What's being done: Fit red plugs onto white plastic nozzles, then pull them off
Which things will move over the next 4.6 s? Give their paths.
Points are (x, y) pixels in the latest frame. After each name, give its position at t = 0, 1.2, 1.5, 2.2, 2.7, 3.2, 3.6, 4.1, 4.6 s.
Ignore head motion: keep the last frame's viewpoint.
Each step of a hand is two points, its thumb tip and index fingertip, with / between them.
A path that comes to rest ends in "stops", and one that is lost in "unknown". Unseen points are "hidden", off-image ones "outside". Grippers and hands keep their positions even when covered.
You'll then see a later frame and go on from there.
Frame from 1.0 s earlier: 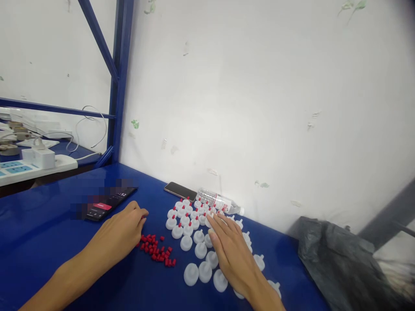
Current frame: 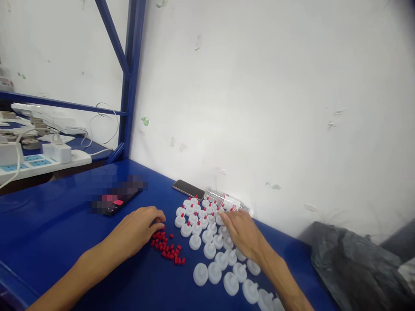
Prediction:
white plastic nozzle: hidden (221, 201) (234, 204) hidden hidden hidden hidden hidden hidden
white plastic nozzle: hidden hidden hidden hidden (232, 209) (230, 199) (193, 221) (221, 202) (230, 210)
small red plug: hidden hidden hidden hidden hidden (225, 195) (186, 226) hidden hidden
left hand: (160, 222)/(162, 224) (169, 203)/(155, 221) (167, 218)/(166, 222) (165, 227)/(170, 231) (167, 228)/(171, 233) (174, 215)/(177, 214) (183, 235)/(185, 233) (171, 209)/(156, 229) (171, 220)/(171, 221)
right hand: (222, 213)/(216, 217) (218, 205)/(209, 194) (226, 207)/(226, 209) (223, 220)/(222, 218) (225, 210)/(228, 211) (225, 199)/(224, 201) (183, 240)/(184, 216) (217, 208)/(214, 206) (228, 208)/(229, 209)

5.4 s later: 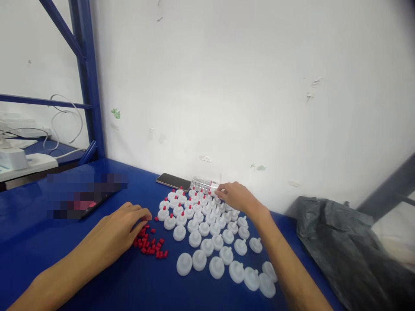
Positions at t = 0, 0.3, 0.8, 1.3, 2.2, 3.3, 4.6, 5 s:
white plastic nozzle: hidden (220, 197) (177, 209) (156, 213) hidden hidden hidden hidden
white plastic nozzle: hidden hidden hidden hidden hidden (177, 213) (190, 195) hidden
left hand: (146, 221)/(149, 225) (146, 218)/(150, 223) (159, 220)/(161, 205) (149, 213)/(139, 231) (149, 217)/(155, 219) (144, 226)/(164, 219) (141, 203)/(131, 220) (143, 219)/(150, 216)
right hand: (216, 192)/(217, 197) (213, 192)/(218, 198) (175, 219)/(160, 187) (167, 214)/(153, 212) (218, 196)/(215, 199) (169, 222)/(170, 219) (181, 200)/(184, 197) (164, 222)/(167, 221)

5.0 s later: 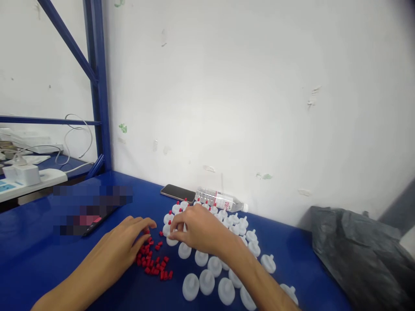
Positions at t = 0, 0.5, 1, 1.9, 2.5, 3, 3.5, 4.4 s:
white plastic nozzle: (182, 226) (184, 224) (174, 223) (202, 208) hidden hidden hidden hidden
white plastic nozzle: hidden hidden hidden hidden hidden (198, 221) (182, 216) hidden
small red plug: hidden (185, 218) (167, 225) hidden hidden hidden hidden hidden
left hand: (147, 234)/(155, 230) (153, 234)/(155, 240) (161, 237)/(167, 224) (146, 217)/(126, 243) (148, 232)/(155, 227) (148, 236)/(155, 241) (161, 232)/(166, 218) (135, 216)/(123, 241)
right hand: (169, 238)/(172, 237) (187, 231)/(189, 231) (164, 236)/(170, 220) (201, 212)/(194, 211) (186, 231)/(187, 232) (195, 223)/(196, 224) (174, 227)/(176, 220) unknown

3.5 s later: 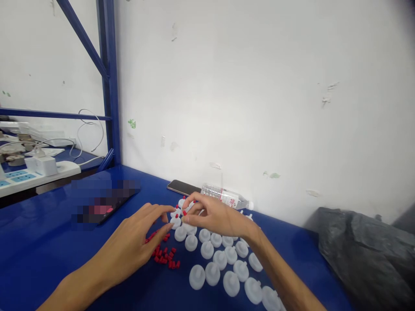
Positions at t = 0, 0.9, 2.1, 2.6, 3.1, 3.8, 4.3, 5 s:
white plastic nozzle: hidden hidden (214, 208) (194, 213) (179, 227) (213, 208) hidden hidden
left hand: (170, 224)/(174, 211) (146, 207)/(134, 230) (158, 226)/(160, 230) (167, 223)/(171, 210) (158, 234)/(163, 245) (156, 221)/(163, 218) (148, 229)/(158, 228) unknown

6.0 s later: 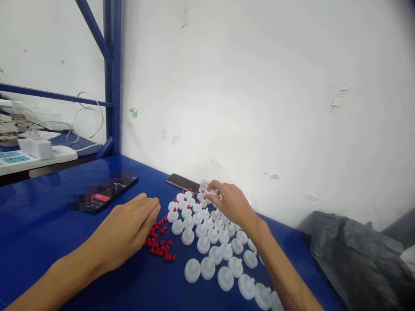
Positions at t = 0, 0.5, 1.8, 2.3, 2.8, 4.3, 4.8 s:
white plastic nozzle: hidden hidden (222, 195) (178, 216) hidden hidden hidden
white plastic nozzle: hidden hidden hidden hidden hidden (209, 195) (180, 211)
left hand: (157, 210)/(153, 223) (154, 213)/(157, 217) (154, 216)/(157, 220) (167, 221)/(163, 220) (158, 215)/(150, 234) unknown
right hand: (206, 195)/(206, 192) (213, 202)/(214, 203) (217, 192)/(218, 191) unknown

